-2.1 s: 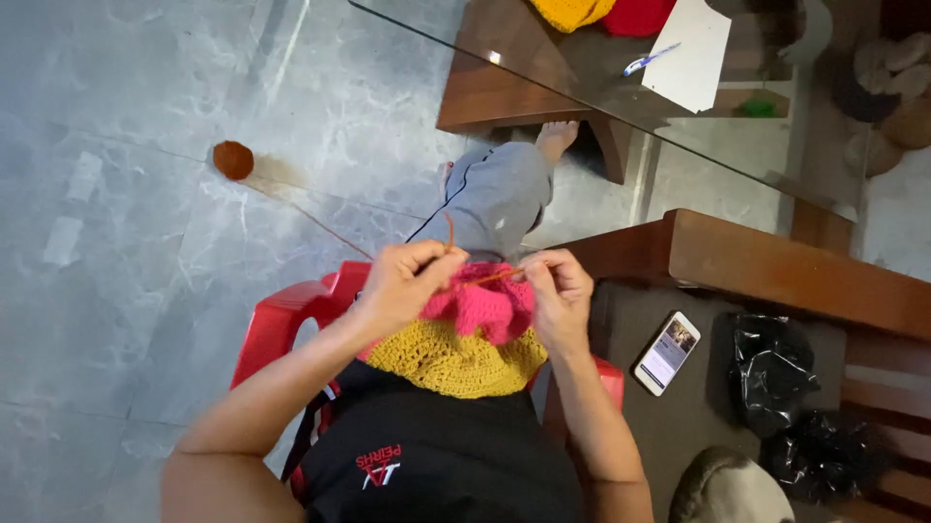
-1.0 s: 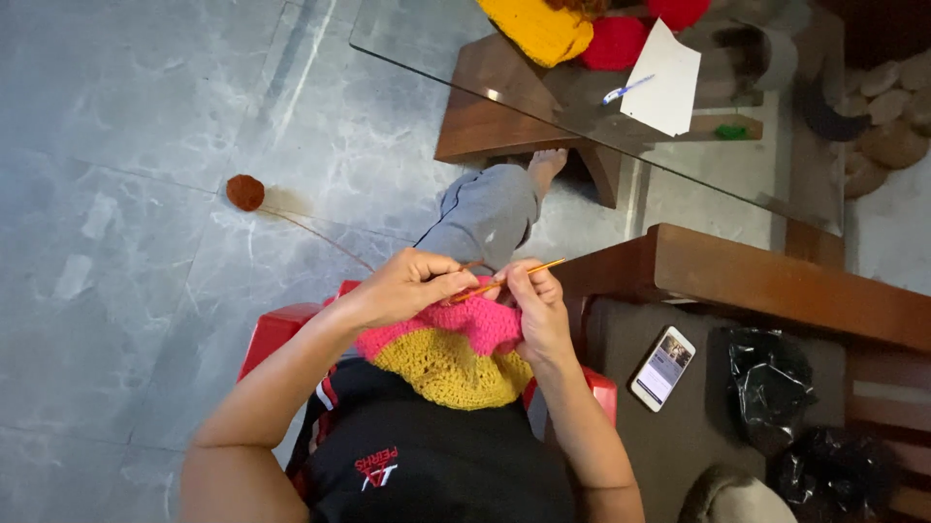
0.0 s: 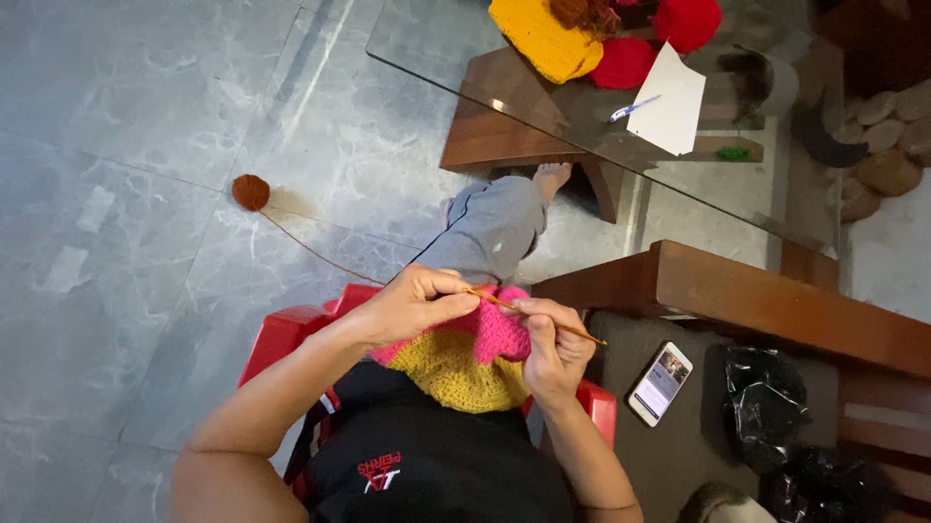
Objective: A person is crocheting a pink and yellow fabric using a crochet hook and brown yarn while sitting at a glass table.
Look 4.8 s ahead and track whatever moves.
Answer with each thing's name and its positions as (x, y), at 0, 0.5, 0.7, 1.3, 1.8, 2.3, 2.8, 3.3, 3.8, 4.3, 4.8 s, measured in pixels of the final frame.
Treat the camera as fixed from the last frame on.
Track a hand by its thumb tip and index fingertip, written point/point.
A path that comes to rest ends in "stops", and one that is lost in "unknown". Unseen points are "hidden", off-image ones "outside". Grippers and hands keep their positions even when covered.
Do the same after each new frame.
orange crochet hook: (538, 317) (542, 308) (539, 302) (538, 299) (535, 298) (535, 299) (542, 295) (540, 298) (541, 295) (545, 302) (538, 297)
left hand: (475, 304)/(481, 311) (465, 306)/(495, 302) (464, 311)/(492, 297) (459, 303)/(460, 316) (460, 282)/(473, 298) (480, 286)/(492, 285) (449, 256)/(452, 263) (455, 259)/(453, 281) (480, 337)/(474, 334) (483, 293)/(485, 310) (482, 283)/(479, 300)
right hand: (540, 315)/(524, 308) (533, 299)/(521, 304) (538, 291)/(527, 299) (539, 289)/(525, 296) (538, 288)/(522, 297) (539, 287)/(523, 294) (543, 287)/(528, 296) (540, 287)/(524, 298) (549, 282)/(532, 293) (540, 290)/(519, 299) (536, 286)/(520, 296)

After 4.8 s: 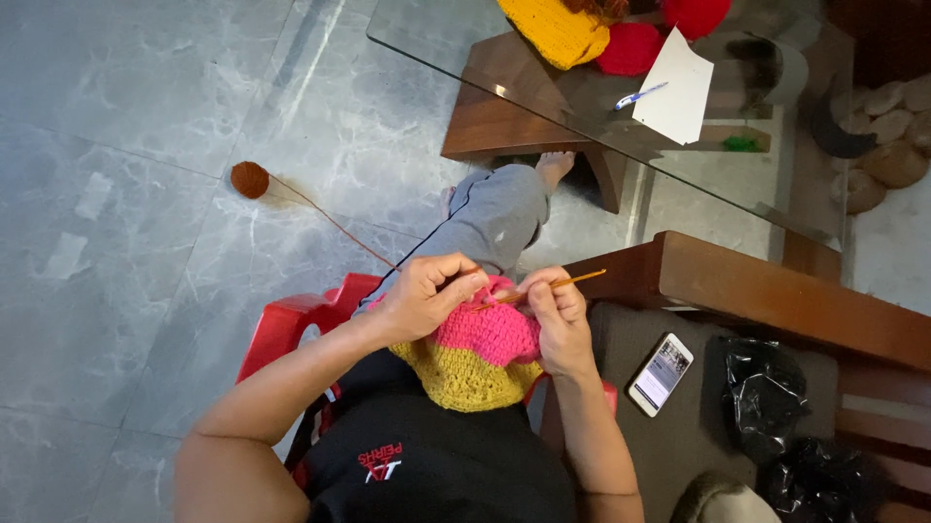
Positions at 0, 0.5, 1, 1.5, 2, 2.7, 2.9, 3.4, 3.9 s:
orange crochet hook: (543, 289) (556, 302) (510, 344) (511, 315) (527, 339) (551, 325) (552, 320) (559, 332) (547, 344)
left hand: (487, 274)/(483, 292) (491, 279)/(484, 301) (474, 267)/(478, 282) (494, 285)/(491, 295) (496, 284)/(505, 279) (491, 298)/(521, 264) (484, 291)/(511, 265) (487, 353)/(480, 329) (481, 297)/(518, 281)
right hand: (540, 278)/(524, 288) (543, 291)/(523, 300) (491, 310)/(490, 301) (504, 341)/(493, 317) (512, 345)/(495, 326) (539, 315)/(525, 303) (550, 316)/(533, 304) (550, 329)/(529, 319) (531, 338)/(513, 320)

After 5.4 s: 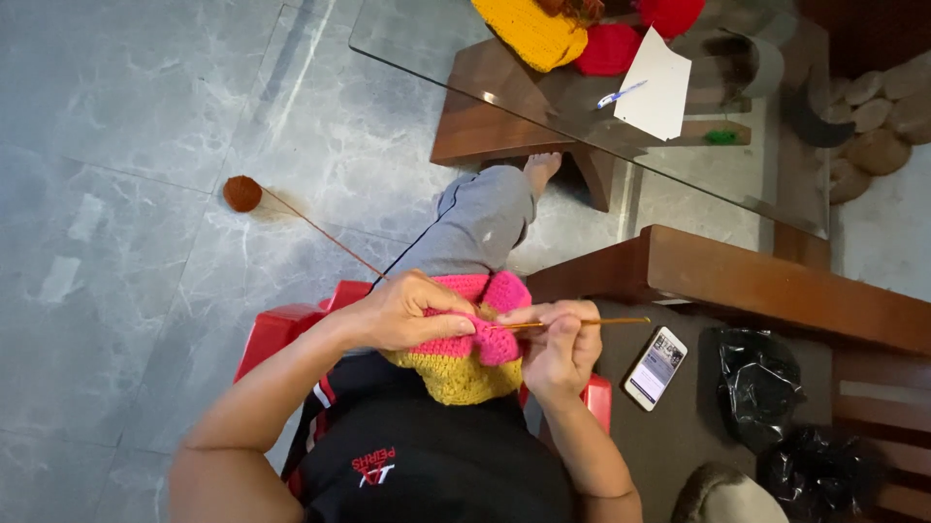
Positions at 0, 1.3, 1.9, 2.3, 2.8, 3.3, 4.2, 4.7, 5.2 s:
pink and yellow crocheted fabric: (467, 349) (455, 358) (471, 349) (456, 339) (450, 355) (447, 349) (452, 353) (463, 348) (452, 343)
orange crochet hook: (570, 323) (533, 333) (545, 320) (549, 303) (524, 346) (538, 349) (544, 328) (548, 322) (557, 323)
left hand: (470, 327)/(486, 324) (460, 286)/(473, 307) (473, 333)/(482, 241) (388, 187)/(398, 205) (447, 378)/(480, 365) (456, 322)/(464, 333) (464, 318)/(472, 320) (460, 299)/(460, 324) (400, 252)/(415, 230)
right hand: (580, 322)/(551, 322) (528, 330)/(505, 330) (545, 316)/(522, 313) (550, 299)/(528, 305) (508, 354)/(489, 355) (524, 361)/(504, 362) (537, 330)/(514, 330) (543, 320)/(522, 322) (552, 320)/(531, 321)

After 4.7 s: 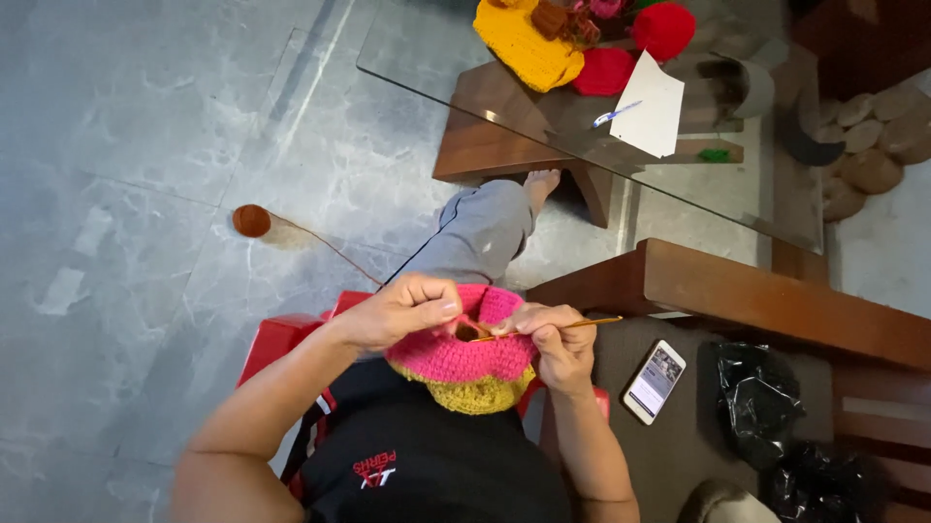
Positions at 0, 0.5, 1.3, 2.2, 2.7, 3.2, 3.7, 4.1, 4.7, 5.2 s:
orange crochet hook: (545, 330) (554, 331) (545, 343) (561, 338) (558, 337) (564, 336) (564, 335) (565, 333) (561, 353) (553, 355)
left hand: (460, 306)/(459, 331) (402, 261)/(416, 240) (463, 363)/(508, 324) (428, 300)/(430, 292) (434, 309)/(426, 293) (416, 322)/(408, 326) (442, 320)/(429, 332) (441, 357)/(450, 351) (465, 319)/(461, 330) (467, 376)/(503, 347)
right hand: (540, 327)/(520, 330) (550, 328)/(529, 329) (538, 345)/(517, 345) (557, 340)/(536, 341) (550, 338)/(530, 339) (557, 338)/(535, 337) (557, 335)/(534, 334) (558, 335)/(536, 334) (553, 358)/(533, 356) (546, 364)/(524, 363)

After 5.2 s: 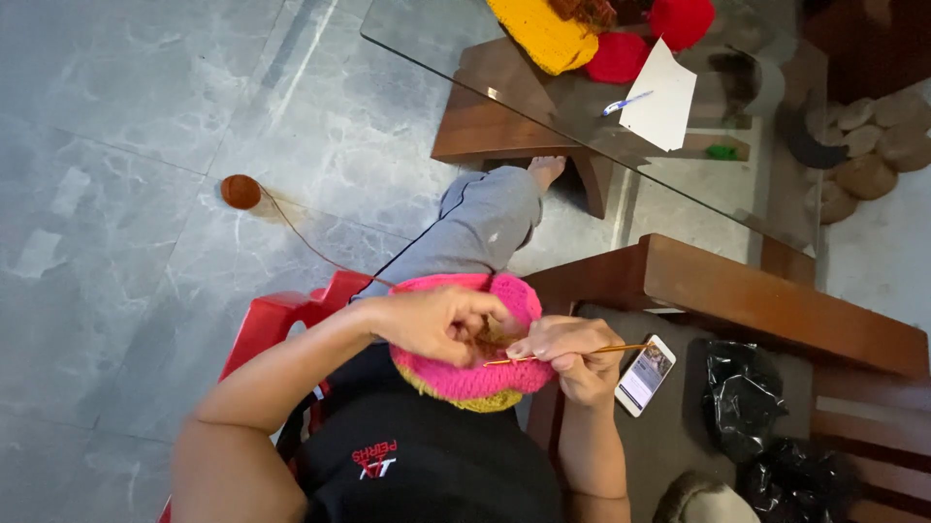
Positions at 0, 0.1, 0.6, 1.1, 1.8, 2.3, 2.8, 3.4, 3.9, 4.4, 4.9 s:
pink and yellow crocheted fabric: (470, 353) (469, 354) (480, 351) (488, 346) (481, 344) (477, 345) (475, 343) (471, 347) (470, 347) (464, 342) (476, 351)
orange crochet hook: (566, 353) (563, 354) (590, 371) (584, 332) (560, 337) (555, 327) (559, 329) (573, 333) (553, 342) (570, 346) (548, 332)
left hand: (471, 367)/(509, 340) (478, 370)/(498, 362) (478, 320)/(502, 319) (478, 310)/(507, 332) (513, 329)/(476, 221) (505, 331)/(473, 215) (498, 333)/(484, 212) (491, 349)/(505, 228) (493, 346)/(501, 237) (466, 342)/(514, 260) (499, 335)/(486, 224)
right hand: (559, 362)/(535, 359) (554, 364)/(530, 358) (591, 386)/(564, 383) (580, 334)/(556, 333) (538, 325)/(531, 310) (543, 321)/(526, 305) (555, 328)/(531, 311) (586, 336)/(555, 326) (545, 350)/(528, 322) (577, 351)/(550, 336) (526, 318)/(515, 310)

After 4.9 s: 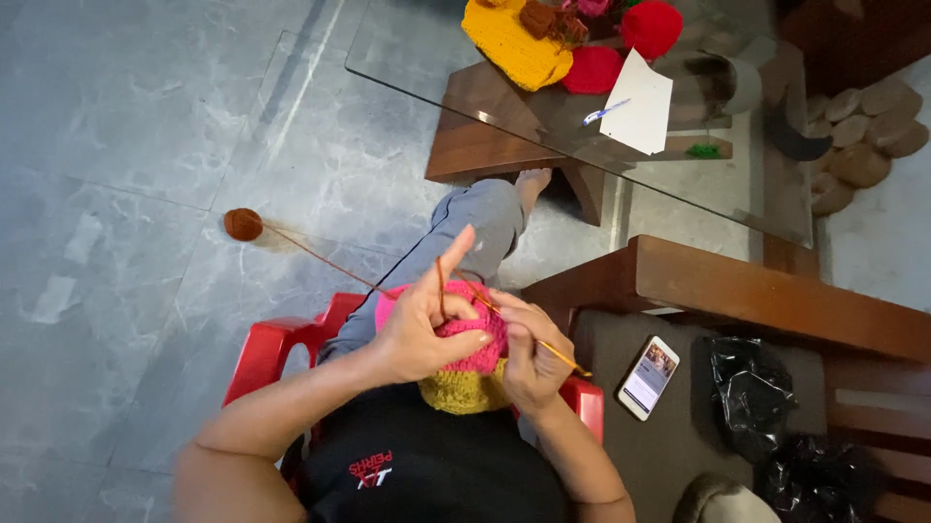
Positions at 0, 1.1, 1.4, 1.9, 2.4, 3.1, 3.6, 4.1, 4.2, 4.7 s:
orange crochet hook: (532, 334) (509, 371) (542, 360) (526, 342) (529, 338) (527, 323) (536, 320) (523, 335) (519, 339) (522, 324)
left hand: (486, 340)/(467, 235) (473, 321)/(463, 237) (484, 341)/(470, 232) (488, 340)/(471, 239) (488, 351)/(467, 234) (439, 268)/(457, 282) (462, 353)/(485, 234) (460, 339)/(486, 238) (455, 350)/(487, 250) (470, 321)/(479, 231)
right hand: (509, 322)/(500, 315) (486, 341)/(488, 335) (529, 365)/(509, 340) (509, 332)/(503, 319) (511, 333)/(503, 321) (519, 317)/(502, 323) (526, 314)/(514, 317) (510, 328)/(497, 328) (499, 334)/(490, 332) (507, 319)/(491, 323)

